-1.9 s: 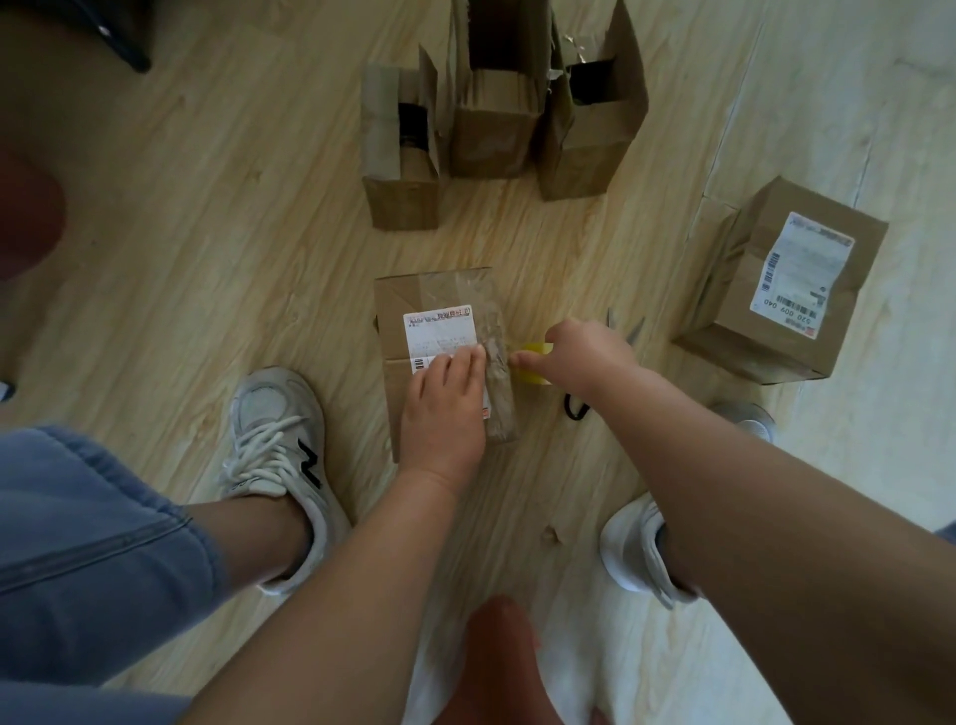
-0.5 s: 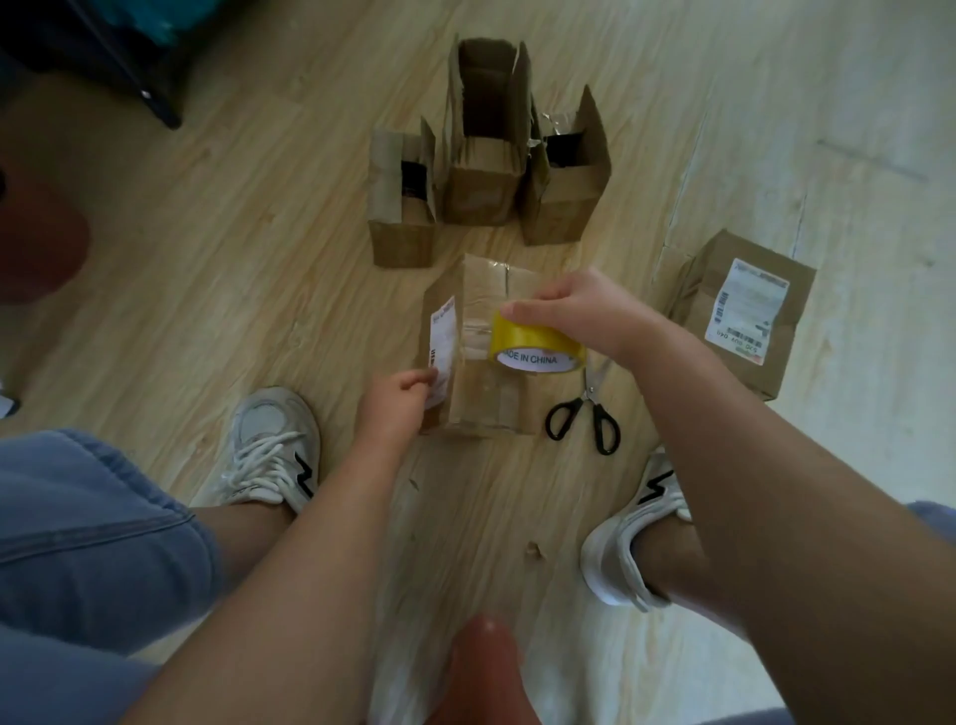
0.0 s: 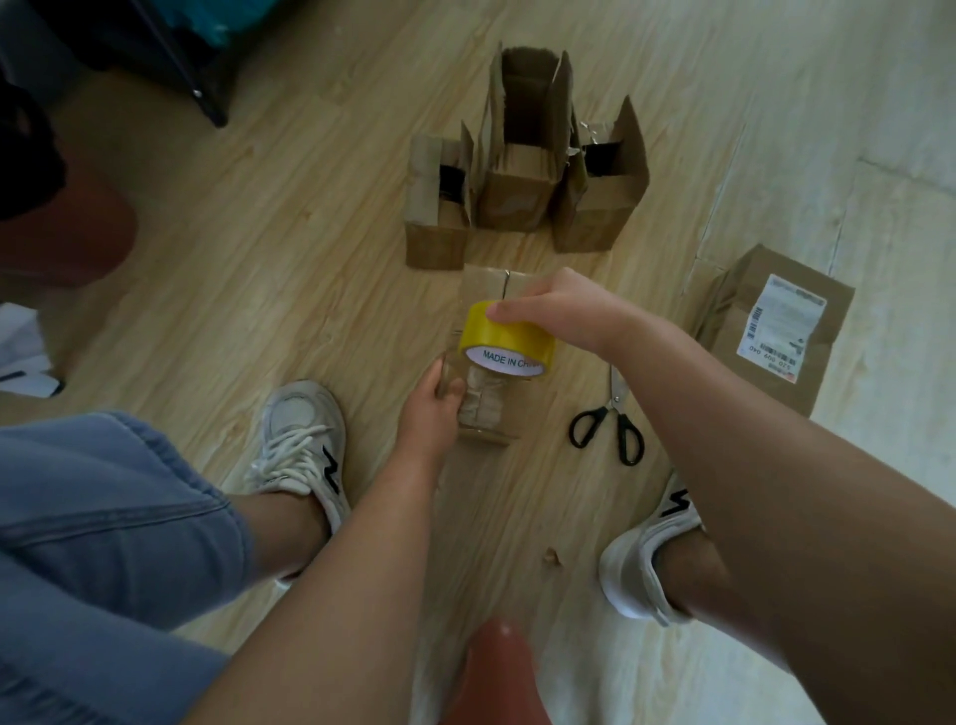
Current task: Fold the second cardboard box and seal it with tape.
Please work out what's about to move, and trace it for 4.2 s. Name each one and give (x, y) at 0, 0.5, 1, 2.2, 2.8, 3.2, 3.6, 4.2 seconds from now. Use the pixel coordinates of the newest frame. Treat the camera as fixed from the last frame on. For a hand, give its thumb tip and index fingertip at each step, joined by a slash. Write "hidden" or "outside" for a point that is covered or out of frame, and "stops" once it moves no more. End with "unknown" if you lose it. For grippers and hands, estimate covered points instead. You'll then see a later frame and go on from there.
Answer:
taped cardboard box with shipping label: (490, 359) (499, 354) (503, 344) (453, 335) (471, 351) stops
yellow tape roll: (506, 339) (589, 390) (555, 380) (486, 351) (561, 389) (550, 393) (537, 392) (534, 391)
left hand: (466, 379)/(454, 361) (460, 376)/(453, 350) (517, 376)/(494, 326) (437, 382)/(408, 279) (455, 389)/(420, 310) (447, 381)/(411, 318) (433, 376)/(435, 323) (456, 386)/(421, 344)
right hand: (483, 308)/(512, 328) (552, 357)/(598, 380) (537, 360)/(563, 382) (479, 359)/(498, 371) (536, 365)/(572, 388) (515, 371)/(557, 396) (507, 367)/(547, 393) (510, 369)/(549, 382)

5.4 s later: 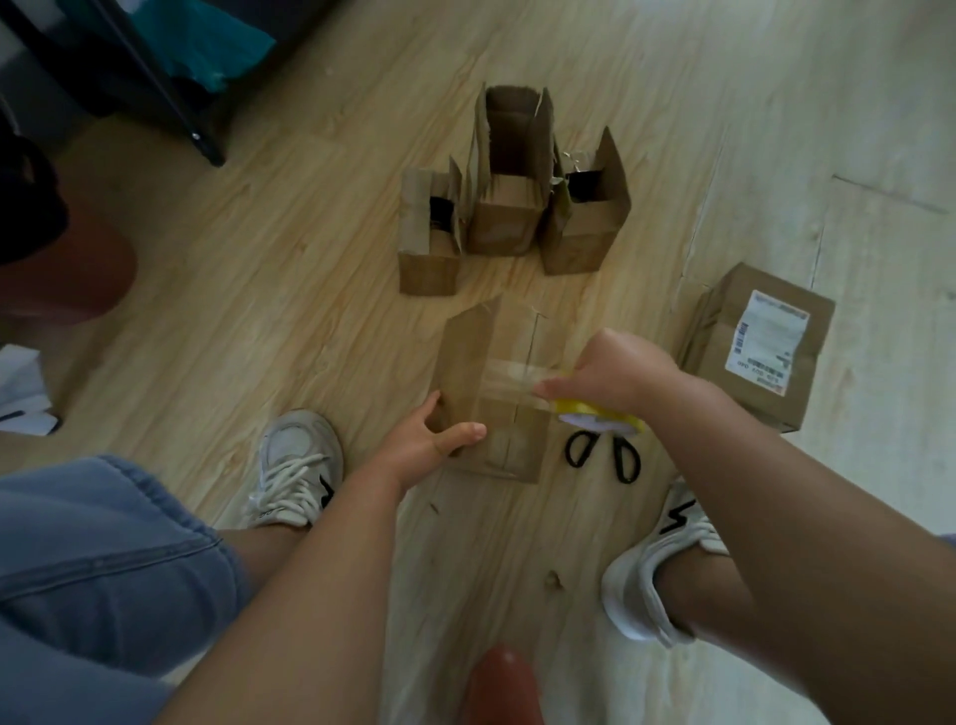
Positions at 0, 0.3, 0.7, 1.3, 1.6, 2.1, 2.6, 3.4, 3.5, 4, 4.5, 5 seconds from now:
taped cardboard box with shipping label: (496, 389) (486, 384) (484, 382) (476, 378) (468, 377) (461, 371) (462, 371) (456, 375) stops
yellow tape roll: (597, 411) (571, 401) (557, 393) (557, 406) (534, 405) (520, 392) (535, 376) stops
black-handled scissors: (605, 437) (605, 437) (605, 437) (605, 437) (605, 437) (605, 437) (605, 437) (605, 437) (605, 437) (607, 428) (595, 429) (569, 432)
left hand: (491, 423)/(440, 389) (473, 415)/(445, 388) (488, 426)/(440, 358) (469, 424)/(444, 369) (465, 418)/(415, 354) (471, 380)/(454, 332) (497, 377)/(482, 330) (493, 380)/(478, 333) (495, 383)/(480, 334) (493, 383)/(478, 334) (487, 379)/(480, 332) (485, 393)/(478, 349)
right hand: (533, 382)/(595, 398) (534, 363)/(555, 393) (525, 369)/(559, 403) (526, 387)/(569, 411) (509, 386)/(544, 404) (498, 382)/(523, 403) (526, 372)/(533, 352) (573, 367)/(584, 357) (603, 396)/(616, 395) (579, 440)/(609, 462) (588, 442)/(595, 457) (552, 431)/(556, 475)

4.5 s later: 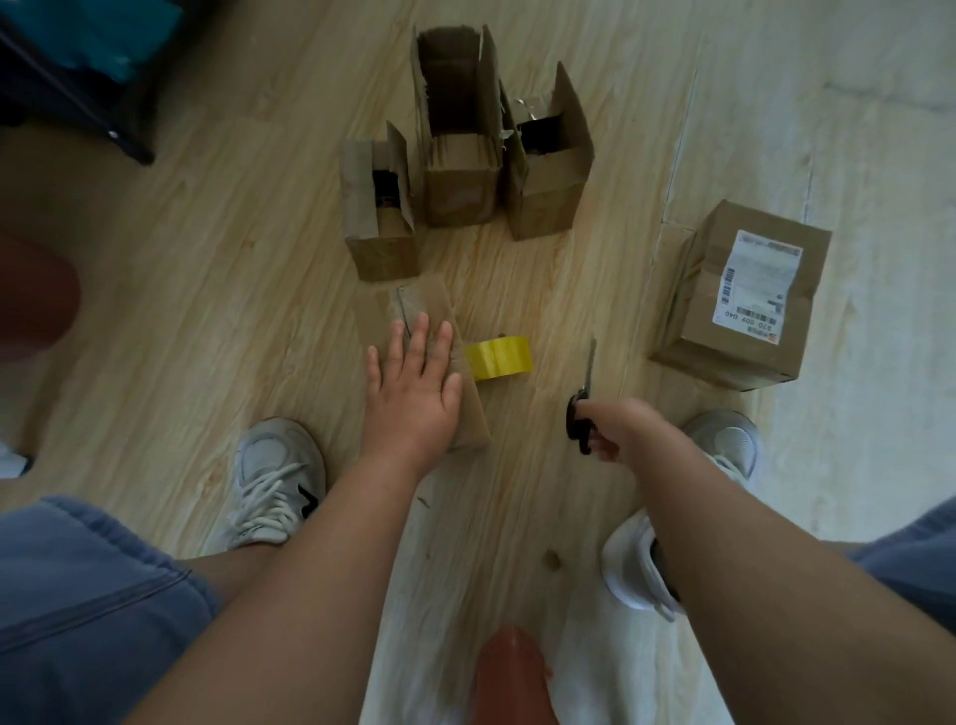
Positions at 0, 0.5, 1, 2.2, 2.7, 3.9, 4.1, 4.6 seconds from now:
yellow tape roll: (499, 357) (499, 357) (499, 357) (499, 357) (499, 357) (538, 347) (542, 343) (512, 352)
black-handled scissors: (581, 401) (548, 422) (509, 432) (496, 418) (490, 408) (587, 392) (601, 391) (649, 345)
left hand: (453, 368)/(440, 317) (452, 384)/(440, 335) (452, 394)/(431, 337) (452, 393)/(431, 336) (451, 394)/(432, 337) (529, 369)/(531, 348) (546, 377)/(533, 367) (520, 375)/(517, 384)
right hand: (573, 417)/(583, 430) (522, 422)/(535, 463) (483, 431)/(503, 473) (465, 414)/(496, 461) (460, 400)/(490, 448) (553, 384)/(574, 425) (567, 381)/(582, 426) (636, 326)/(629, 364)

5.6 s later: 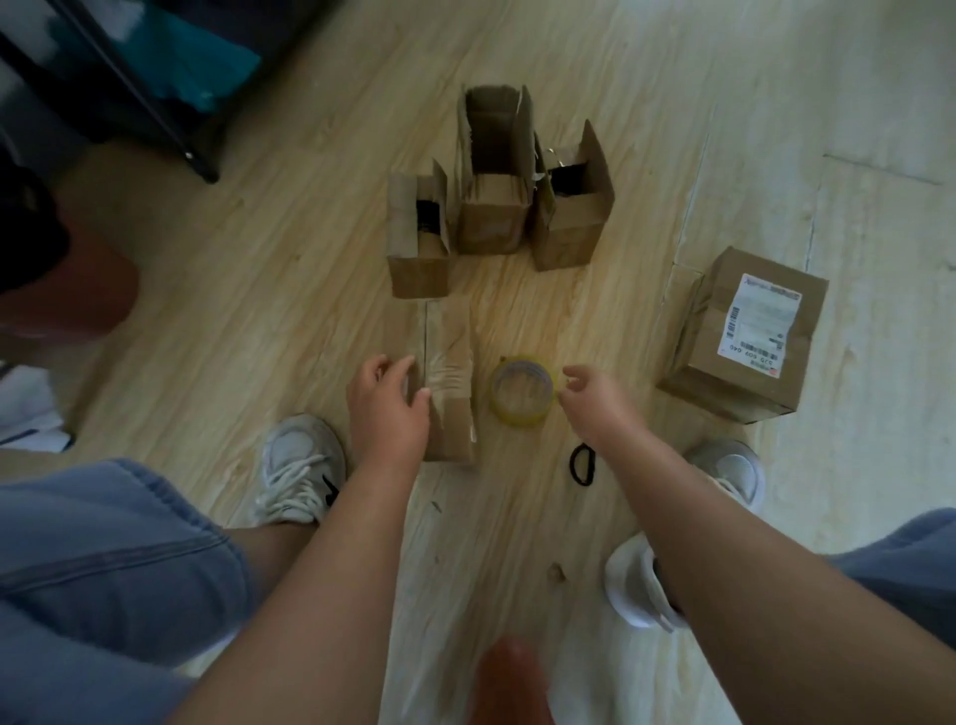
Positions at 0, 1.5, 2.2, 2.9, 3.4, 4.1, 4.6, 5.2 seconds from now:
taped cardboard box with shipping label: (429, 380) (427, 288) (494, 245) (512, 279) (507, 293) (505, 260) (563, 248) (511, 301)
left hand: (422, 385)/(406, 356) (419, 260)/(357, 274) (470, 292)/(455, 242) (402, 230)/(399, 215) (381, 240)/(383, 225) (425, 261)/(423, 292) (504, 287)/(471, 301) (447, 273)/(448, 270)
right hand: (563, 386)/(568, 366) (470, 327)/(482, 278) (558, 310)/(590, 234) (569, 322)/(564, 284) (571, 335)/(567, 285) (618, 257)/(660, 267) (560, 296)/(568, 282) (524, 341)/(535, 291)

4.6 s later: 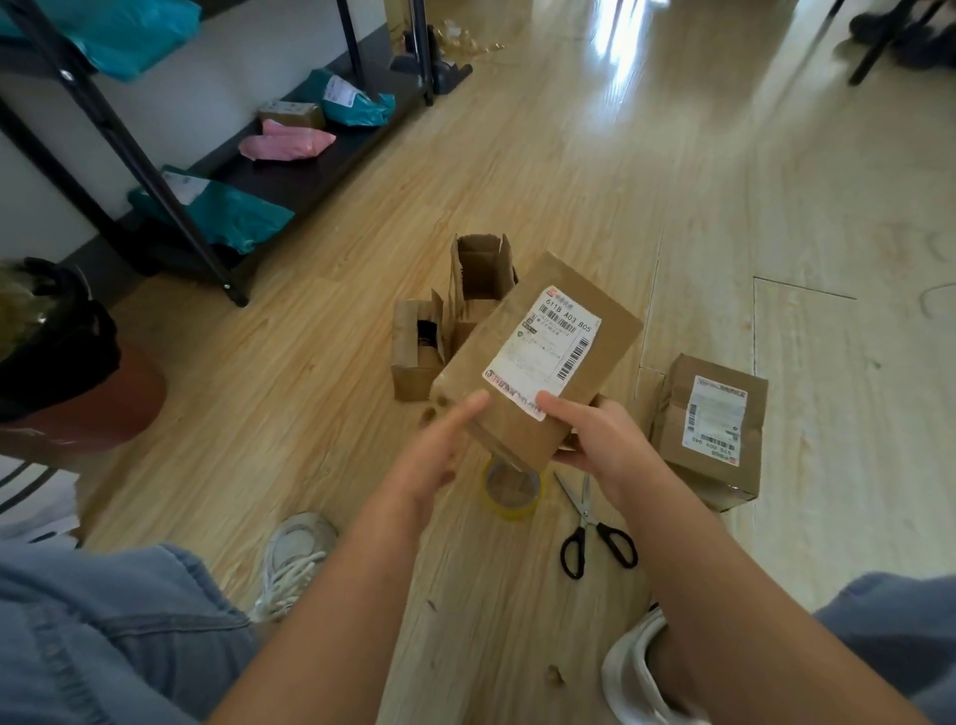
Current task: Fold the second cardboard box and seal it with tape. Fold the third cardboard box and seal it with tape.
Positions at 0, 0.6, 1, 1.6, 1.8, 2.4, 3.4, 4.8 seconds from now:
taped cardboard box with shipping label: (538, 362) (498, 405) (523, 390) (727, 374) (742, 385) stops
small open cardboard box: (552, 307) (552, 307) (552, 307) (552, 307) (552, 307) (552, 307) (564, 311) (443, 370)
left hand: (490, 395)/(464, 405) (445, 384)/(446, 381) (474, 375)/(463, 367) (669, 394)/(680, 390) (684, 407)/(676, 382) (553, 345)/(546, 326) (540, 331)/(540, 339) (420, 354)/(426, 377)
right hand: (536, 401)/(543, 389) (508, 438)/(516, 397) (544, 409)/(565, 387) (755, 387)/(776, 398) (773, 394)/(789, 408) (656, 337)/(668, 317) (600, 328)/(593, 321) (473, 403)/(461, 372)

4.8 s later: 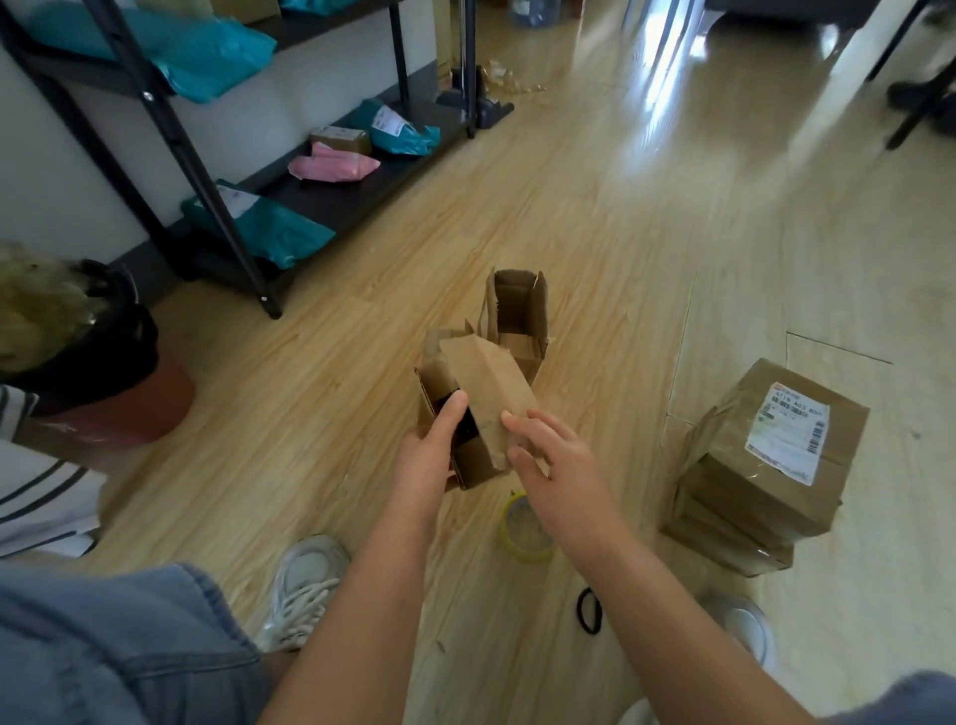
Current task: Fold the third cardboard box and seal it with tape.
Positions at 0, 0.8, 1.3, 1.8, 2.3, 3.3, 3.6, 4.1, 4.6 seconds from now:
small open cardboard box: (481, 410) (501, 420) (506, 417) (480, 420) (495, 436) (519, 425) (514, 426) (471, 467) (449, 509)
left hand: (460, 393)/(462, 414) (482, 443)/(472, 424) (488, 484)/(461, 386) (466, 418)/(450, 415) (420, 399)/(451, 410) (443, 402)/(451, 408) (457, 419)/(452, 406) (441, 431)/(422, 441) (453, 532)/(419, 511)
right hand: (510, 447)/(499, 414) (517, 480)/(558, 408) (541, 475)/(547, 443) (551, 475)/(544, 411) (531, 466)/(531, 420) (574, 429)/(551, 422) (566, 437)/(544, 433) (461, 503)/(516, 452) (490, 520)/(488, 529)

